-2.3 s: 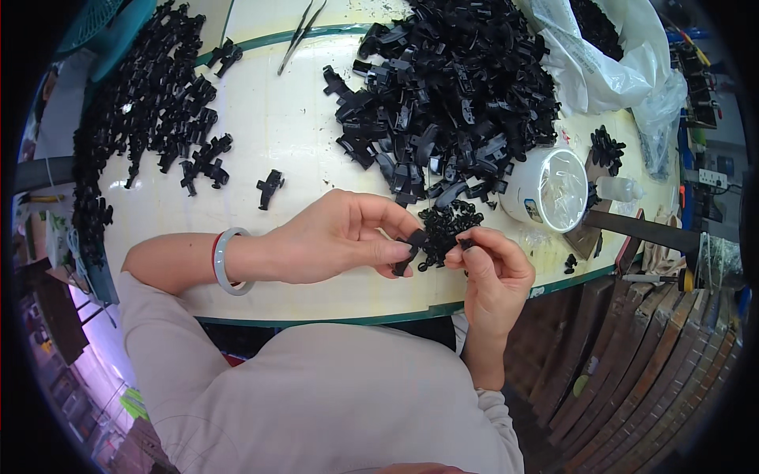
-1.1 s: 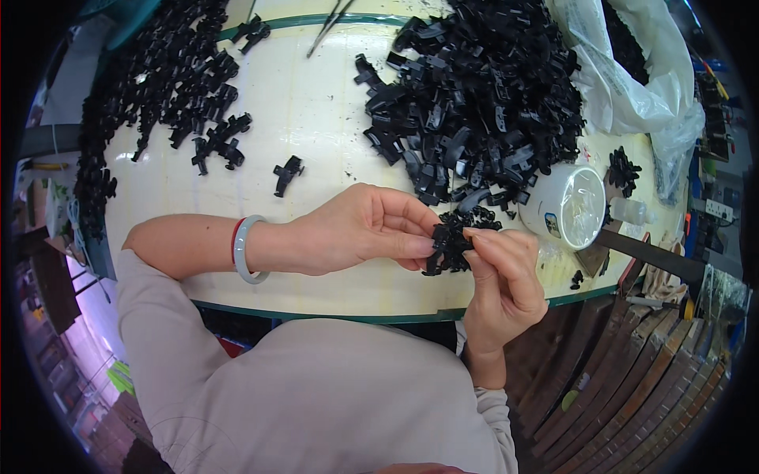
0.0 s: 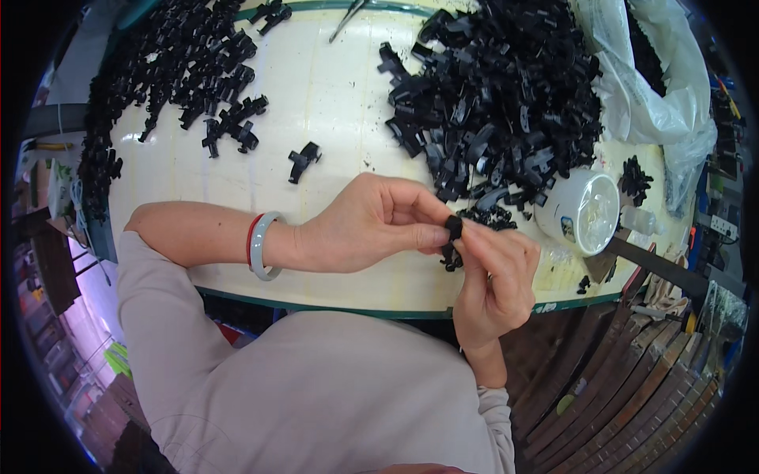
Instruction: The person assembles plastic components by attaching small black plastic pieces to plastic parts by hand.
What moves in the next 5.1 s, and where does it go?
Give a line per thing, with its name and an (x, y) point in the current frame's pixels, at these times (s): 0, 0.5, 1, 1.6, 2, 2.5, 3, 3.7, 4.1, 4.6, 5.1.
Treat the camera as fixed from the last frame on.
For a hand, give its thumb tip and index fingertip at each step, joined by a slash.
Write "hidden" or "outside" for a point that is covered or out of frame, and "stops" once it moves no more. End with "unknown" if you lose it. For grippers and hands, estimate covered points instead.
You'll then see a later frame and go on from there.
black plastic part: (452, 238) (326, 156) (303, 153) (303, 153) (303, 153) (303, 153) (303, 153) (303, 153) (303, 153) (253, 106) (259, 135)
black plastic part: (391, 62) (391, 62) (391, 62) (429, 222) (429, 267) (448, 248) (454, 239) (455, 237) (452, 223) (317, 159) (315, 159)
small black plastic piece: hidden hidden hidden (516, 259) (596, 233) (587, 230) (471, 232) (467, 231) hidden hidden hidden
small black plastic piece: hidden hidden hidden hidden hidden hidden hidden hidden hidden (451, 236) (504, 245)
left hand: (439, 238)/(453, 227) (315, 165)/(324, 143) (368, 61)/(385, 34) (414, 212)/(434, 209) (423, 273)/(448, 253) (442, 246)/(464, 236) (442, 234)/(457, 226) (441, 234)/(458, 223) (434, 222)/(451, 207) (303, 164)/(306, 136) (387, 144)/(409, 127)
right hand: (458, 240)/(472, 227) (463, 288)/(458, 265) (482, 281)/(488, 269) (516, 270)/(521, 251) (592, 249)/(604, 235) (586, 244)/(593, 226) (477, 242)/(481, 225) (471, 243)/(477, 229) (484, 245)/(495, 212) (461, 248)/(465, 241) (508, 252)/(507, 234)

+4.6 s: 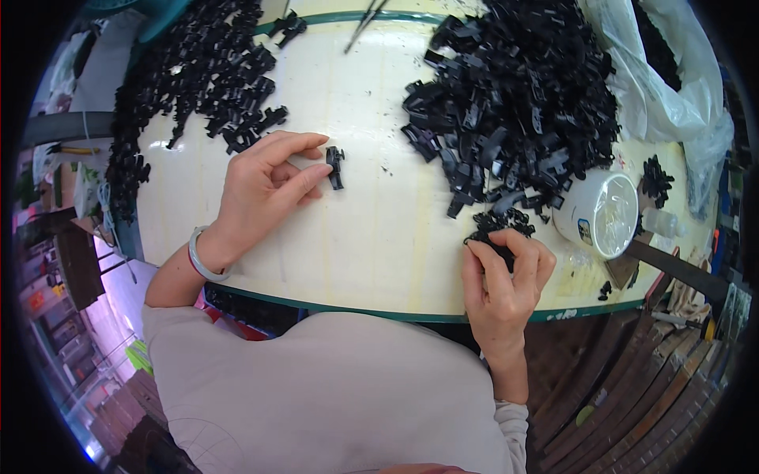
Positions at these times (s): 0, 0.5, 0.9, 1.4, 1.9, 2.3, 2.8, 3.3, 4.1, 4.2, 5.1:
black plastic part: (272, 118) (278, 145) (278, 145) (278, 145) (278, 145) (278, 145) (278, 145) (278, 145) (278, 145) (278, 145) hidden
black plastic part: (334, 167) (332, 167) (330, 167) (328, 168) (328, 168) (328, 168) (328, 168) (328, 168) (318, 148) (320, 144) (304, 147)
black plastic part: hidden (424, 148) (435, 140) (438, 261) (433, 259) (447, 259) (456, 238) (457, 238) (387, 202) (359, 186) (323, 172)
black plastic part: hidden hidden (460, 214) (460, 214) (460, 214) (460, 214) (460, 214) (460, 214) (460, 214) (460, 214) (454, 233)
small black plastic piece: (467, 242) (519, 251) (521, 248) (528, 255) (604, 224) (607, 224) (479, 236) (473, 231) hidden hidden hidden
left hand: (322, 173)/(325, 146) (402, 152)/(421, 135) (404, 171)/(412, 161) (431, 260)/(446, 250) (427, 259)/(441, 246) (439, 258)/(453, 244) (446, 235)/(462, 222) (447, 234)/(463, 224) (374, 207)/(389, 183) (345, 190)/(356, 164) (431, 225)/(462, 216)
right hand: (477, 254)/(480, 246) (522, 258)/(521, 239) (525, 257)/(525, 233) (531, 266)/(534, 247) (607, 242)/(615, 225) (612, 244)/(617, 221) (480, 244)/(488, 224) (473, 241)/(482, 222) (501, 255)/(519, 230) (481, 259)/(491, 238) (528, 268)/(533, 245)

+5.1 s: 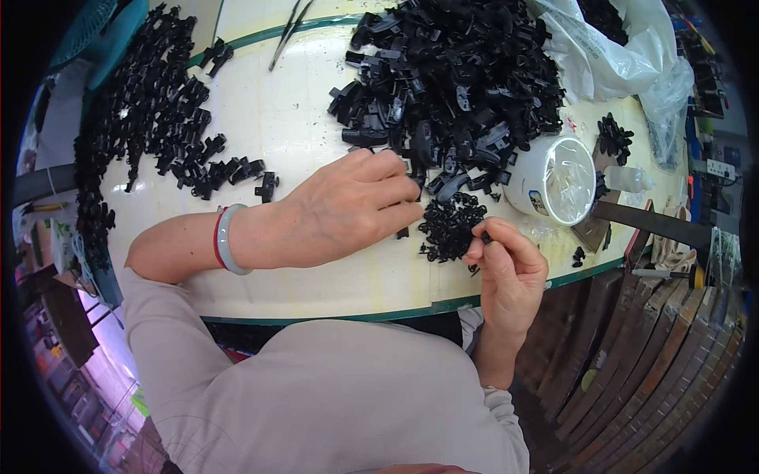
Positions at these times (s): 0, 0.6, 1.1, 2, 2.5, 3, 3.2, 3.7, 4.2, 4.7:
black plastic part: (403, 228) (402, 268) (421, 286) (418, 279) (414, 268) (418, 232) (416, 235) (410, 238) (313, 203) hidden
small black plastic piece: (486, 238) (561, 233) (459, 252) (512, 243) (556, 190) (442, 228) (438, 226) (420, 229) hidden hidden
small black plastic piece: hidden hidden hidden hidden hidden hidden hidden hidden (421, 226) (456, 222)
left hand: (380, 224)/(409, 209) (388, 274)/(396, 260) (407, 284)/(419, 275) (403, 285)/(419, 277) (402, 270)/(424, 251) (403, 235)/(420, 220) (403, 236)/(419, 223) (399, 241)/(412, 229) (303, 209)/(306, 184) (306, 201)/(311, 167)
right hand: (487, 249)/(487, 226) (556, 239)/(567, 226) (460, 257)/(472, 245) (505, 253)/(515, 240) (570, 218)/(570, 189) (445, 235)/(450, 221) (445, 233)/(446, 220) (427, 239)/(428, 225) (436, 250)/(436, 231) (480, 232)/(482, 221)

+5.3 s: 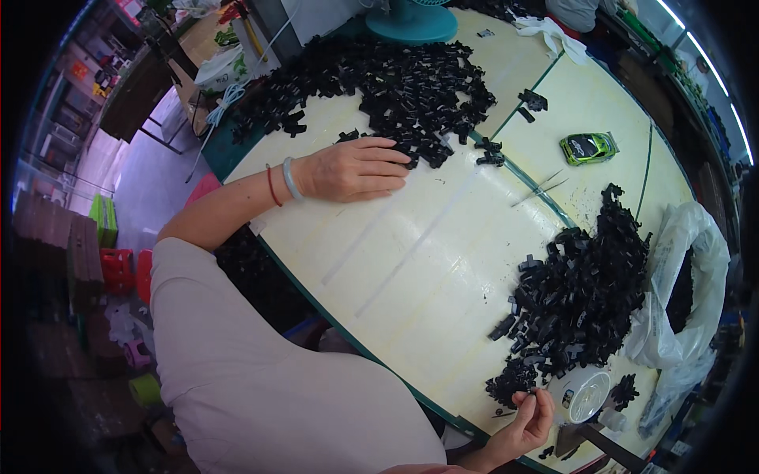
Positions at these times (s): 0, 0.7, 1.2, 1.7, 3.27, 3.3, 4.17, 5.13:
small black plastic piece: (530, 392) (514, 391) hidden hidden hidden hidden hidden (482, 397)
pile of assembled black plastic parts: (379, 92) (375, 92) (390, 89) (364, 84) (344, 88) (343, 84) (354, 85) (379, 87)
left hand: (387, 192)/(403, 184) (441, 120)/(416, 62) (457, 122)/(435, 69) (447, 116)/(436, 74) (402, 158)/(416, 149) (395, 154)/(410, 145) (498, 129)/(503, 120) (442, 111)/(471, 102)
right hand: (533, 400)/(537, 390) (518, 398)/(520, 388) (514, 401)/(516, 392) (516, 405)/(517, 395) (514, 404)/(516, 394) (513, 404)/(515, 393) (501, 401)/(502, 394) (481, 404)/(489, 396)

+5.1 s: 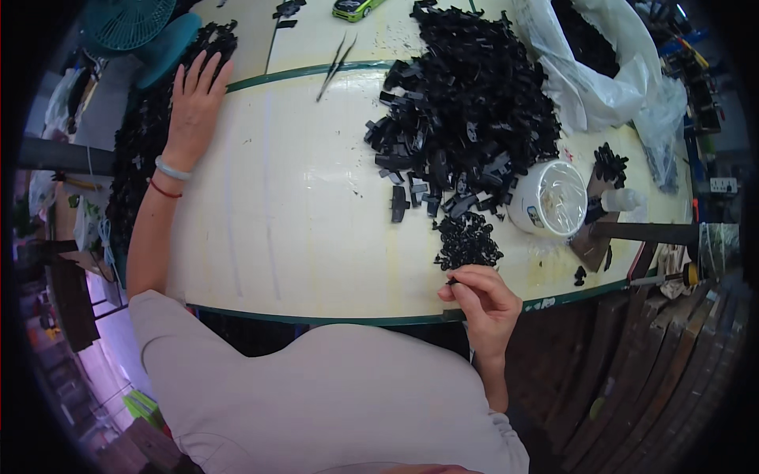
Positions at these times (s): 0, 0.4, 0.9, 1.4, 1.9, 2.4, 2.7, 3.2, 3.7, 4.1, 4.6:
black plastic part: (398, 203) (410, 203) (380, 212) (396, 219) (418, 245) (404, 239) (409, 242) (416, 239) (417, 235) (415, 237) (361, 206)
small black plastic piece: (452, 281) (486, 281) (564, 204) (527, 251) (477, 250) (569, 212) (548, 220) (508, 235) (433, 231) (427, 234) hidden
pile of assembled black plastic parts: (152, 130) (186, 120) stops
left hand: (222, 90)/(234, 62) (389, 225)/(404, 211) (387, 232)/(397, 211) (386, 233)/(393, 203) (396, 252)/(410, 238) (393, 250)/(417, 223) (400, 249)/(421, 234) (407, 240)/(421, 230) (409, 236)/(426, 229) (410, 235)/(425, 232) (354, 206)/(363, 197)
right hand: (457, 287)/(456, 275) (484, 291)/(488, 278) (572, 226)/(575, 203) (523, 261)/(533, 244) (476, 259)/(482, 243) (573, 228)/(578, 209) (574, 229)/(573, 200) (504, 245)/(515, 230) (441, 239)/(441, 227) (429, 243)/(432, 224) (475, 249)/(480, 228)

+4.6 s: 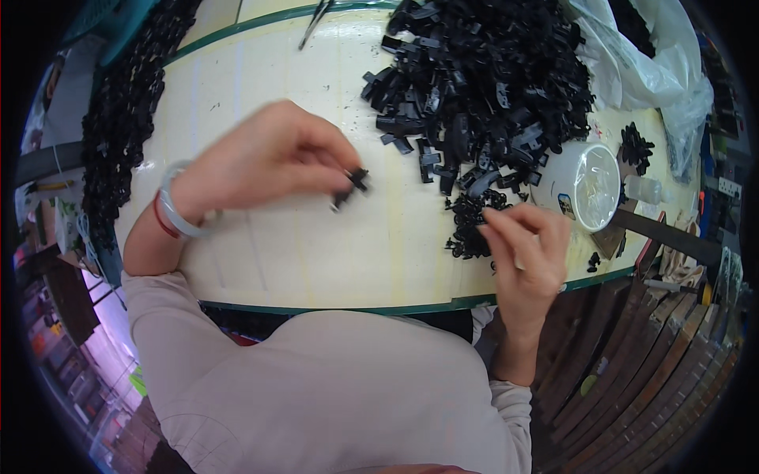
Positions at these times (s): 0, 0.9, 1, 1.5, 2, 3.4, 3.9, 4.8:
black plastic part: (350, 188) (268, 101) stops
black plastic part: (398, 126) (402, 132) (401, 140) hidden hidden (424, 223) (422, 224) (290, 117)
small black plastic piece: hidden (459, 221) (495, 219) (506, 224) (601, 215) (450, 217) (437, 220) hidden
left hand: (342, 185)/(352, 171) (389, 147)/(399, 121) (392, 147)/(403, 129) (386, 242)/(404, 225) (377, 259)/(382, 245) (416, 223)/(433, 216) (414, 226)/(430, 216) (279, 112)/(276, 103)
right hand: (488, 231)/(497, 211) (474, 226)/(475, 216) (499, 220)/(502, 215) (503, 235)/(507, 219) (598, 225)/(610, 214) (452, 229)/(458, 210) (445, 227)/(444, 212) (516, 232)/(517, 232)

